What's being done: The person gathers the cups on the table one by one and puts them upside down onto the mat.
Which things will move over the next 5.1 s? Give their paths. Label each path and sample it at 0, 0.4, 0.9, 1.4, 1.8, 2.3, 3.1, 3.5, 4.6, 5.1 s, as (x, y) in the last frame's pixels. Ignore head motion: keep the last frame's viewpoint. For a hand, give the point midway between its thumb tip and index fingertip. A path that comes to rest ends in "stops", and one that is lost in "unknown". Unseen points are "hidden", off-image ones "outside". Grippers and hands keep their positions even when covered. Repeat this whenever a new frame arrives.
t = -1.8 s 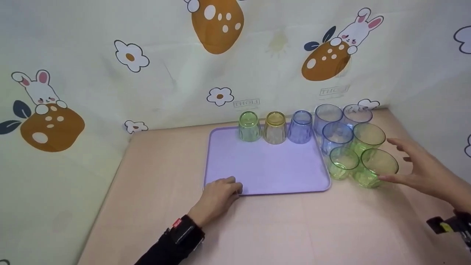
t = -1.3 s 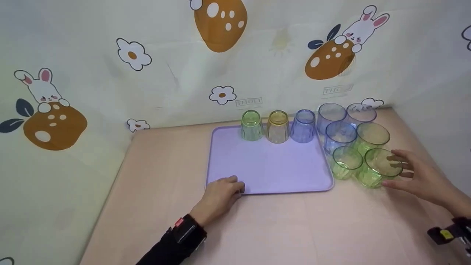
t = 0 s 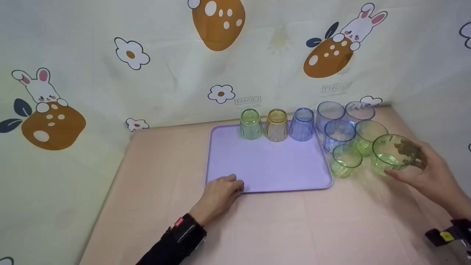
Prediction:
large green cup: (392, 155) (395, 130) (352, 125) (325, 124) (313, 130) (309, 136) (305, 141) stops
right hand: (390, 158) (391, 137) (356, 130) (319, 136) (303, 144) (295, 151) (292, 154) (293, 155) (325, 118) (366, 118)

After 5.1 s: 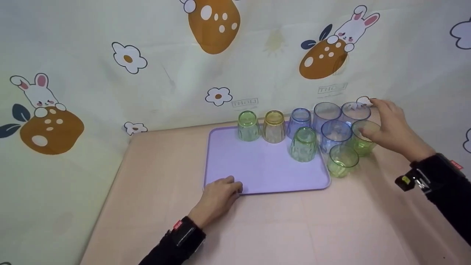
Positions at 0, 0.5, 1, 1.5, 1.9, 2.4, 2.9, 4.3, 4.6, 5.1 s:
large green cup: (364, 138) (364, 138) (365, 138) (367, 137) (369, 135) (372, 133) (373, 118) (331, 108) (320, 105) (290, 122)
right hand: (362, 118) (367, 135) (365, 137) (367, 136) (369, 134) (373, 131) (372, 118) (324, 115) (309, 114) (283, 136)

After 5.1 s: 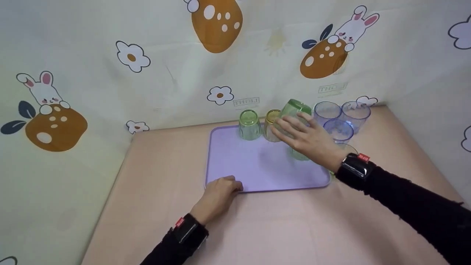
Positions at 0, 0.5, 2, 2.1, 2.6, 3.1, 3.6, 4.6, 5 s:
large green cup: (291, 119) (282, 134) (277, 142) stops
right hand: (284, 134) (271, 149) (268, 158) (267, 159) (264, 165) (264, 163) (279, 146) (345, 141) (343, 155)

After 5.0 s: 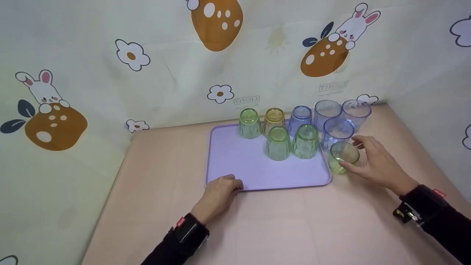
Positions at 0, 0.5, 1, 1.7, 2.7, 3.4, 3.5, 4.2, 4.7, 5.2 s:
small green cup: (342, 158) (343, 158) (343, 157) (349, 154) (348, 115) (298, 111) (290, 113) (256, 125) (250, 138) (251, 140)
right hand: (344, 153) (342, 159) (341, 158) (349, 154) (345, 119) (292, 115) (284, 117) (248, 138) (240, 153) (240, 154)

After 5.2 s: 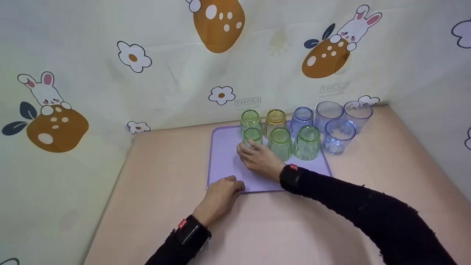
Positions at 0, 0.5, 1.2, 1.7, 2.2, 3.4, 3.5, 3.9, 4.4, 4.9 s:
right hand: (241, 156) (244, 160) (243, 164) (245, 163) (284, 125) (338, 133) (338, 133) (338, 134) (338, 137) (341, 137)

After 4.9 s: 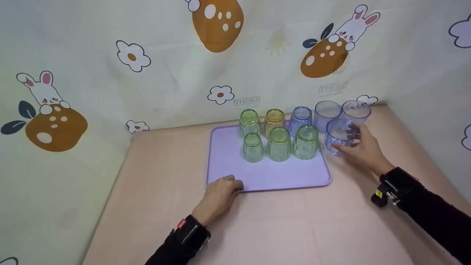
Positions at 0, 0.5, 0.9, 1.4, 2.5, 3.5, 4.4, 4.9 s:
blue cup: (341, 136) (356, 125) (355, 120) (348, 123) (317, 155) (310, 163) stops
right hand: (339, 136) (353, 129) (357, 124) (342, 132) (310, 169) (298, 176) (301, 182) (293, 184)

